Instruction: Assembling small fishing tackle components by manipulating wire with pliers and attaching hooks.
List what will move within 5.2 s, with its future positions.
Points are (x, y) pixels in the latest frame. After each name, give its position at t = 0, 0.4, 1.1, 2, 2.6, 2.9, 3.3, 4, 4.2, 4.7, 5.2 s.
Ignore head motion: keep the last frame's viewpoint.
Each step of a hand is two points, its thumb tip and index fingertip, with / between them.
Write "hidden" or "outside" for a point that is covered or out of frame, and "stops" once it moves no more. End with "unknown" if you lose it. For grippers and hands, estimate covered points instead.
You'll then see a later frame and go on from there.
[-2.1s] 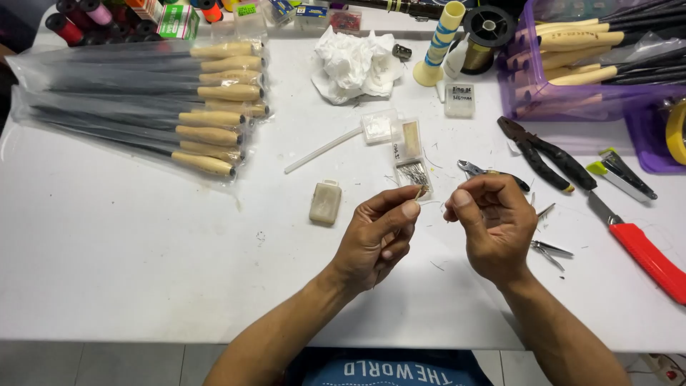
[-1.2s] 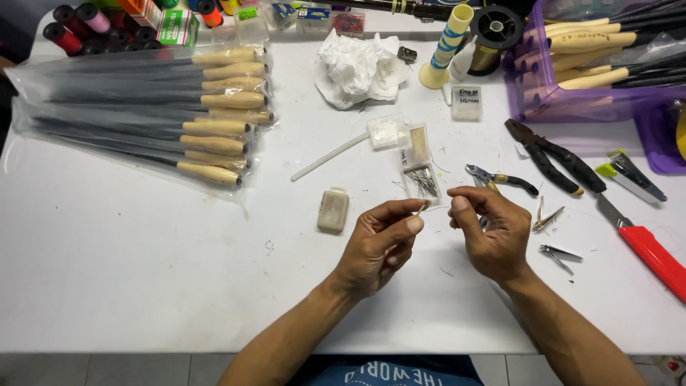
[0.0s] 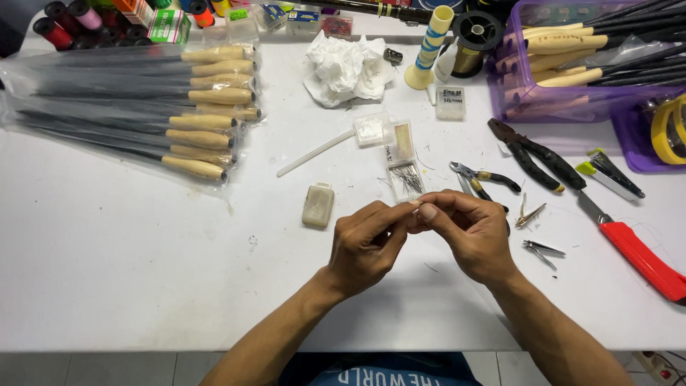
large black-handled pliers: (531, 152) (531, 152) (531, 152) (531, 152) (531, 152) (531, 152) (523, 150) (482, 247) (473, 245) (469, 247) (476, 245)
left hand: (403, 217)/(417, 207) (409, 220)/(422, 210) (406, 219)/(419, 209) (410, 225)/(417, 211) (405, 220)/(413, 205) (397, 216)/(402, 202) (394, 216)/(399, 201) (403, 236)/(406, 226) (404, 236)/(406, 227) (406, 236)/(411, 226) (404, 227)/(415, 222)
right hand: (419, 210)/(411, 206) (423, 210)/(414, 213) (427, 208)/(419, 211) (423, 210)/(420, 208) (423, 206)/(425, 201) (516, 159)/(527, 141) (516, 163)/(533, 142) (468, 261)/(509, 266) (462, 264)/(493, 265) (458, 266)/(490, 269) (483, 241)/(516, 271)

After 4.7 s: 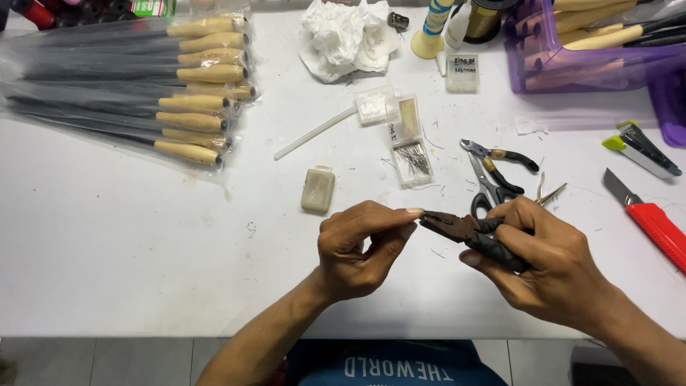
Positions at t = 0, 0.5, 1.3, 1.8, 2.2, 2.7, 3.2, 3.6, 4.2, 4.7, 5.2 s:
large black-handled pliers: (479, 235) (481, 232) (469, 254) (473, 253) (471, 257) (473, 248) (480, 236) (450, 236) (419, 277) (428, 213) (427, 204)
small beige plastic case: (317, 190) (317, 190) (317, 190) (317, 190) (317, 190) (317, 190) (317, 190) (324, 188) (363, 256) (317, 217) (298, 200)
left hand: (409, 225)/(414, 216) (407, 215)/(418, 211) (408, 225)/(416, 228) (410, 225)/(415, 227) (413, 227)/(419, 230) (422, 219)/(428, 214) (396, 196)/(379, 188) (342, 186)/(326, 168) (388, 235)/(398, 232) (334, 185)/(325, 170) (402, 184)/(391, 156)
right hand: (467, 255)/(503, 258) (495, 228)/(532, 261) (464, 275)/(479, 272) (469, 275)/(493, 284) (464, 277)/(491, 288) (496, 247)/(470, 254) (500, 232)/(486, 247) (462, 233)/(458, 245) (440, 270)/(429, 269) (442, 208)/(439, 222) (431, 211)/(458, 216)

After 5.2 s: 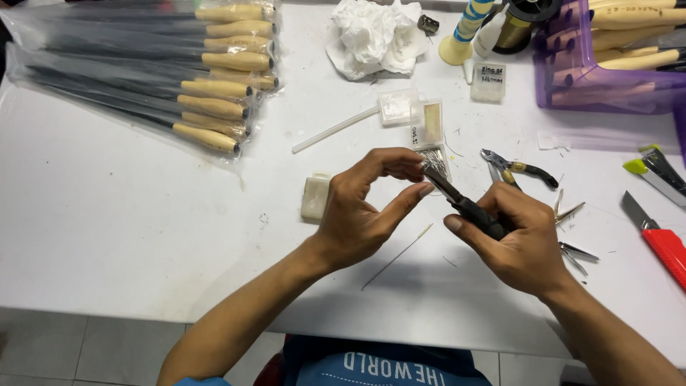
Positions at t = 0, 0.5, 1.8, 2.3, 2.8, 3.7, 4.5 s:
large black-handled pliers: (469, 210) (465, 228) (470, 219) (478, 212) (477, 201) (472, 238) (458, 236)
thin wire with pale tip: (397, 256) (397, 256) (397, 256) (397, 256) (397, 256) (424, 246) (378, 259)
left hand: (429, 188)/(421, 159) (418, 192)/(421, 183) (408, 202)/(413, 195) (393, 182)/(394, 177) (361, 163)/(364, 166) (411, 248)/(412, 243) (394, 267)/(397, 254)
right hand: (450, 217)/(477, 225) (442, 240)/(479, 261) (459, 218)/(486, 243) (461, 221)/(494, 237) (463, 212)/(499, 227) (468, 252)/(485, 247) (452, 247)/(471, 246)

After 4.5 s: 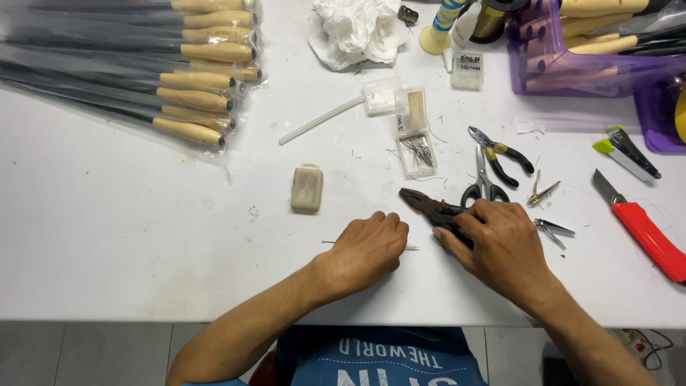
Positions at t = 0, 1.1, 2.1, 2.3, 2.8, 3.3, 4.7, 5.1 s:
large black-handled pliers: (448, 218) (471, 212) stops
thin wire with pale tip: (371, 246) (393, 184) (396, 178) (397, 179) (396, 179) (397, 180) hidden hidden
left hand: (387, 253)/(389, 240) (381, 192)/(387, 185) (386, 186)/(392, 180) (388, 186)/(393, 180) (389, 186)/(393, 181) (390, 186)/(394, 181) (414, 199)/(438, 185) (419, 202)/(445, 186)
right hand: (441, 230)/(459, 227) (417, 154)/(424, 148) (419, 152)/(421, 152) (421, 150)/(423, 150) (423, 149)/(423, 149) (429, 142)/(431, 146) (441, 191)/(441, 195) (447, 190)/(446, 195)

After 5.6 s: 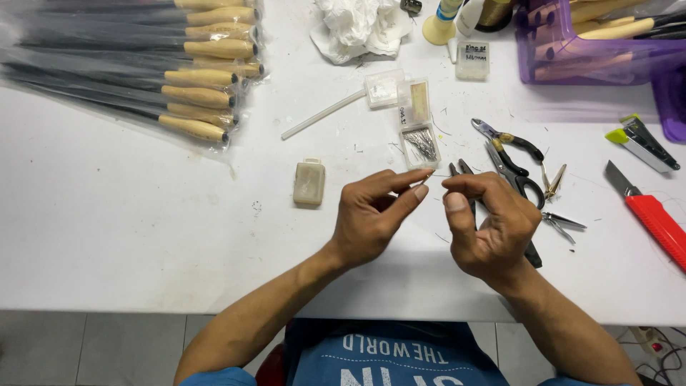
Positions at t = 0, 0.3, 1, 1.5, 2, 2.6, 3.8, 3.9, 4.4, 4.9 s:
large black-handled pliers: (472, 206) (472, 206) (472, 206) (472, 206) (472, 206) (472, 206) (517, 197) (514, 203) (482, 233) (479, 235)
thin wire with pale tip: (420, 184) (409, 175) hidden hidden hidden hidden hidden hidden hidden hidden
left hand: (423, 190)/(428, 169) (405, 183)/(416, 164) (425, 205)/(440, 191) (415, 203)/(439, 190) (414, 201)/(433, 188) (415, 198)/(432, 187) (396, 196)/(402, 185) (398, 205)/(403, 198) (399, 221)/(406, 215) (400, 221)/(411, 215)
right hand: (457, 189)/(445, 185) (461, 183)/(449, 182) (443, 199)/(432, 183) (432, 197)/(429, 183) (440, 195)/(433, 192) (448, 199)/(439, 201) (494, 213)/(537, 176) (485, 219)/(541, 207) (464, 250)/(511, 260) (461, 250)/(506, 261)

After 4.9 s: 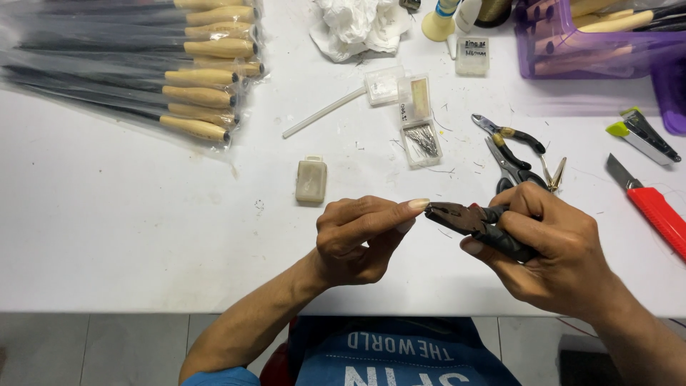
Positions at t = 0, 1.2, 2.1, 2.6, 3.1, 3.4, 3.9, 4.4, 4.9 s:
large black-handled pliers: (483, 226) (486, 214) (481, 225) (478, 228) (475, 235) (474, 234) (488, 230) (483, 223) (435, 239)
small beige plastic case: (311, 180) (311, 180) (311, 180) (311, 180) (311, 180) (311, 180) (311, 180) (331, 197) (355, 216)
left hand: (406, 213)/(417, 206) (414, 196)/(421, 195) (409, 200)/(416, 202) (407, 197)/(415, 200) (411, 200)/(422, 202) (414, 200)/(423, 200) (409, 216)/(414, 215) (341, 177)/(309, 159) (360, 188)/(374, 191)
right hand: (466, 242)/(511, 252) (499, 199)/(534, 242) (461, 239)/(493, 245) (460, 244)/(474, 244) (451, 248)/(469, 245) (482, 241)/(471, 216) (497, 233)/(475, 236) (484, 226)/(470, 222) (432, 242)/(429, 246)

